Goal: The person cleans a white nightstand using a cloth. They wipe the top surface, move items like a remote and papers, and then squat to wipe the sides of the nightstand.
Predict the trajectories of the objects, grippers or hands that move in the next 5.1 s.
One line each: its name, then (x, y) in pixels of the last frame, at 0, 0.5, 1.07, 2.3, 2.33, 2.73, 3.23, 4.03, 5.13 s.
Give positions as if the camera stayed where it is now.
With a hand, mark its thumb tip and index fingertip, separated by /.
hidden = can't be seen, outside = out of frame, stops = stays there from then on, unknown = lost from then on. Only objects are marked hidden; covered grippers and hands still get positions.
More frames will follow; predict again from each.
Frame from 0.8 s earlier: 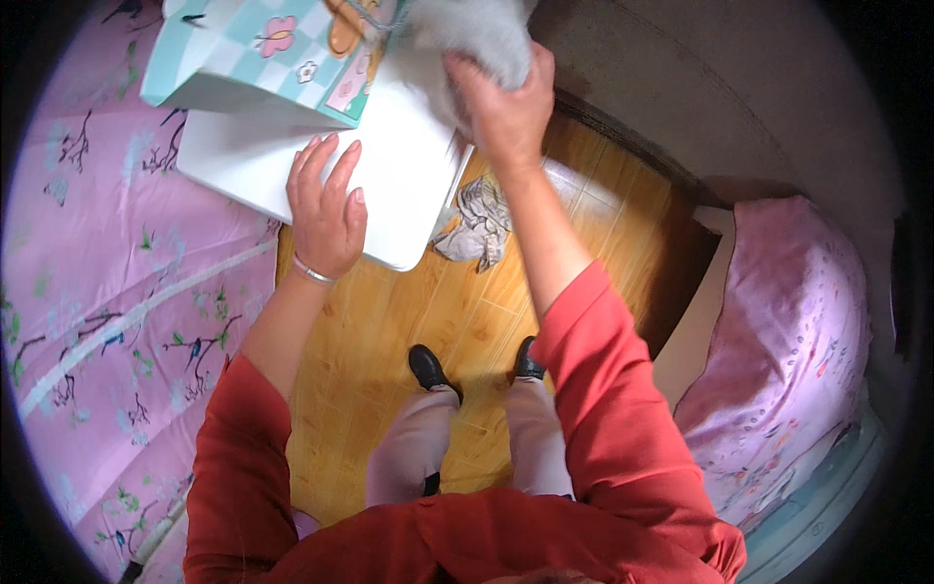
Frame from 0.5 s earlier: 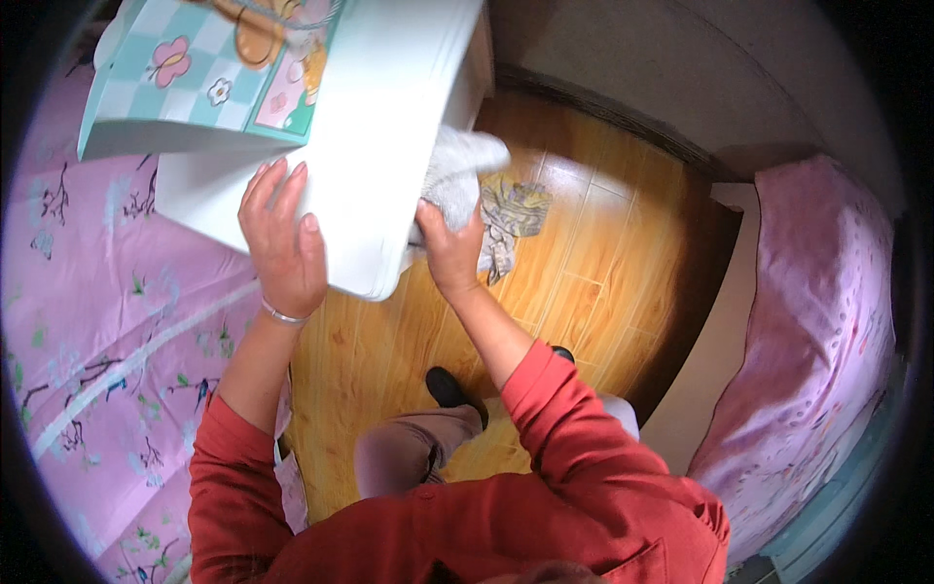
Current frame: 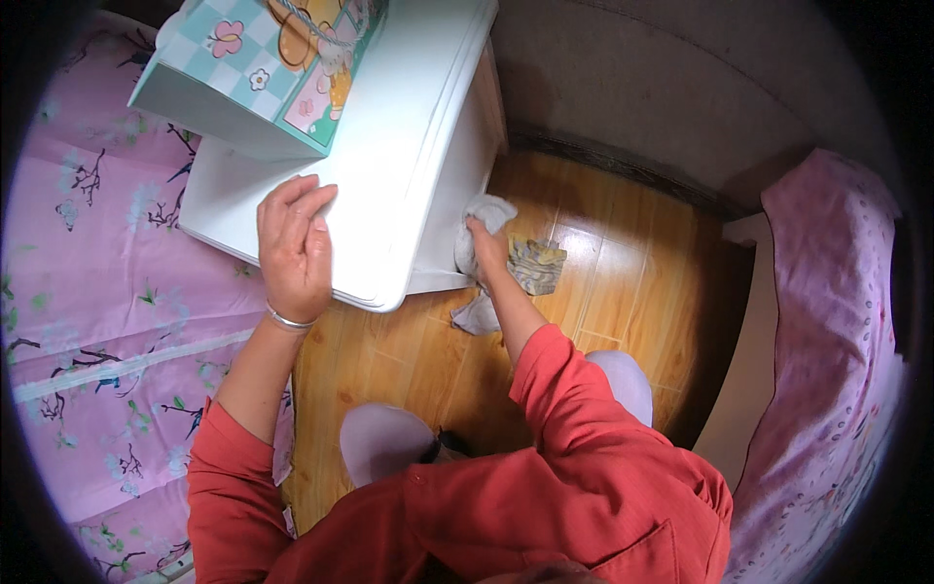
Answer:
white towel: (482, 229) (469, 214) (478, 190) (332, 329) (325, 335) (192, 277) (404, 269) (418, 277) (368, 255)
left hand: (319, 222)/(332, 190) (314, 229)/(329, 200) (315, 228)/(331, 200) (358, 366)/(315, 312) (336, 363)/(303, 318) (176, 282)/(180, 279) (406, 259)/(388, 251) (392, 253)/(391, 264) (376, 248)/(355, 255)
right hand: (477, 207)/(485, 208) (490, 176)/(483, 186) (470, 170)/(476, 168) (337, 320)/(353, 270) (327, 296)/(348, 242) (371, 167)/(387, 135) (380, 167)/(376, 141) stops

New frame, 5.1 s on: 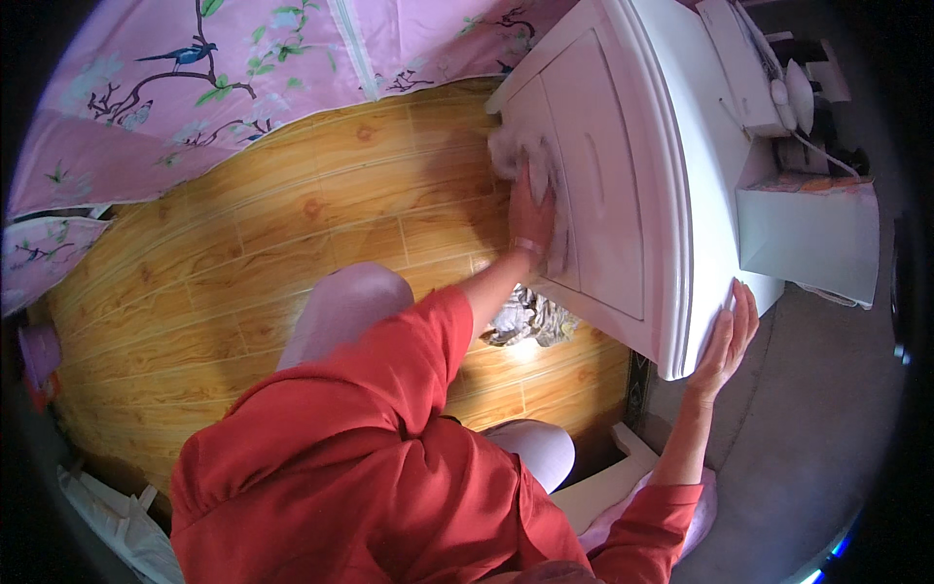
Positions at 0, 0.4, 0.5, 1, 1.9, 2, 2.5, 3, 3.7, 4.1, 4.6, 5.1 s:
white towel: (534, 182) (528, 294) (525, 276) (599, 235) (593, 147) outside (698, 305) (651, 32) (693, 92) (687, 304) (621, 337) (479, 264)
left hand: (549, 193)/(524, 163) (539, 288)/(522, 258) (535, 249)/(512, 223) (607, 258)/(619, 212) (611, 138)/(596, 96) (647, 10)/outside (662, 344)/(698, 325) (643, 46)/(657, 25) (701, 105)/(699, 86) (647, 330)/(702, 325) (570, 354)/(596, 368) (469, 231)/(471, 220)
right hand: (731, 315)/(737, 283) (726, 309)/(730, 281) (723, 309)/(728, 280) (722, 307)/(726, 277) (717, 312)/(725, 283) (717, 306)/(726, 277) (715, 299)/(727, 271) (718, 296)/(727, 269) (720, 274)/(732, 246) (736, 290)/(752, 269) (693, 331)/(705, 318) (499, 324)/(522, 298)

